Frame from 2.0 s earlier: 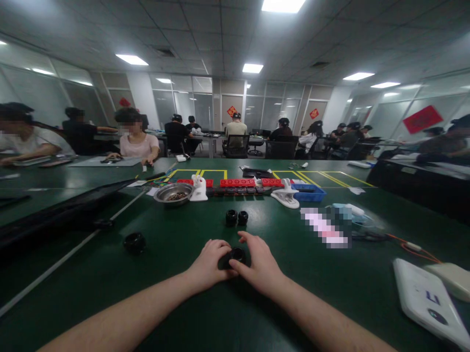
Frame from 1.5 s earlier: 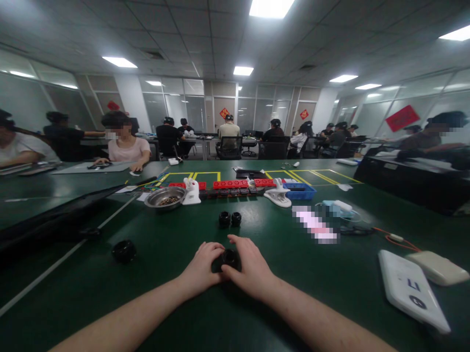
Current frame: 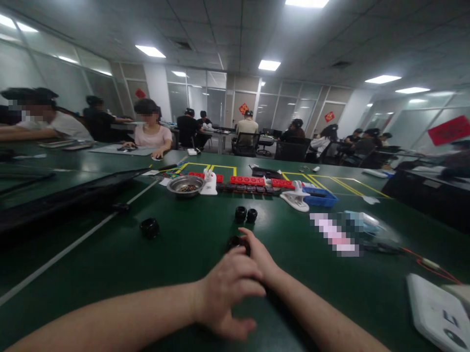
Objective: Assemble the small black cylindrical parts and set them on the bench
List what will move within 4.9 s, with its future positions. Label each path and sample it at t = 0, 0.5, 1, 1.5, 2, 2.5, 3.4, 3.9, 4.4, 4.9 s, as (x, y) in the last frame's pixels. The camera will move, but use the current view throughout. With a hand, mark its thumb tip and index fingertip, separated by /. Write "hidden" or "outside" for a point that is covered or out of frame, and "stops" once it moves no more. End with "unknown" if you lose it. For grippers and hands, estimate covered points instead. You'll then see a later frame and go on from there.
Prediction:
black cylindrical part: (237, 245) (178, 234) (169, 232) stops
black cylindrical part: (241, 214) (241, 214) (241, 214) (236, 216) (239, 252) stops
left hand: (247, 312)/(260, 290) (259, 339)/(278, 336) (260, 321)/(279, 319) (245, 269)/(248, 241) (241, 279)/(245, 245) (241, 273)/(242, 251) (242, 269)/(243, 249) stops
right hand: (235, 259)/(238, 230) (175, 245)/(182, 220) (209, 214)/(217, 196) (233, 224)/(232, 211) (245, 258)/(247, 233) (243, 267)/(240, 234) (245, 256)/(246, 232) stops

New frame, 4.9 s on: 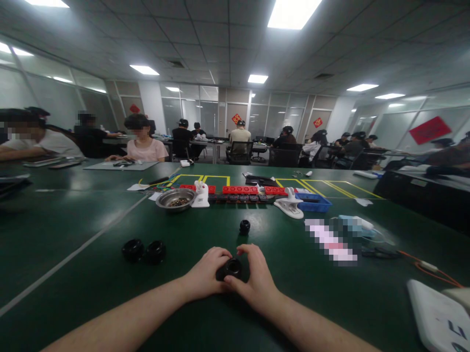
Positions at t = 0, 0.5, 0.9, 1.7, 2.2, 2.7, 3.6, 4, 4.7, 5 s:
right hand: (235, 275)/(238, 251) (235, 273)/(239, 242) (236, 280)/(234, 245) (234, 275)/(235, 247) (233, 276)/(237, 247) (237, 274)/(240, 244) (240, 279)/(236, 243) (238, 272)/(235, 245) (240, 271)/(236, 242) (239, 277)/(231, 243)

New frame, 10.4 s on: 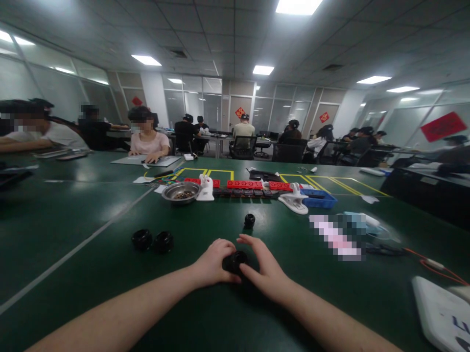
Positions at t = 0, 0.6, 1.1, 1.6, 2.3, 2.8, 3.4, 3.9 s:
right hand: (243, 266)/(240, 237) (243, 264)/(243, 238) (242, 268)/(242, 238) (240, 267)/(242, 236) (239, 263)/(241, 239) (241, 257)/(245, 235) (241, 260)/(243, 234) (246, 255)/(247, 231)

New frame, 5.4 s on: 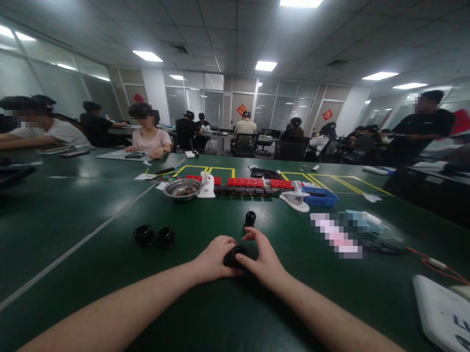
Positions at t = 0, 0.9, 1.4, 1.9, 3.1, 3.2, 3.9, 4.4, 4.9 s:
right hand: (242, 255)/(245, 229) (246, 257)/(246, 228) (246, 259)/(244, 232) (246, 261)/(243, 232) (242, 258)/(247, 230) (241, 258)/(247, 231) (246, 264)/(243, 232) stops

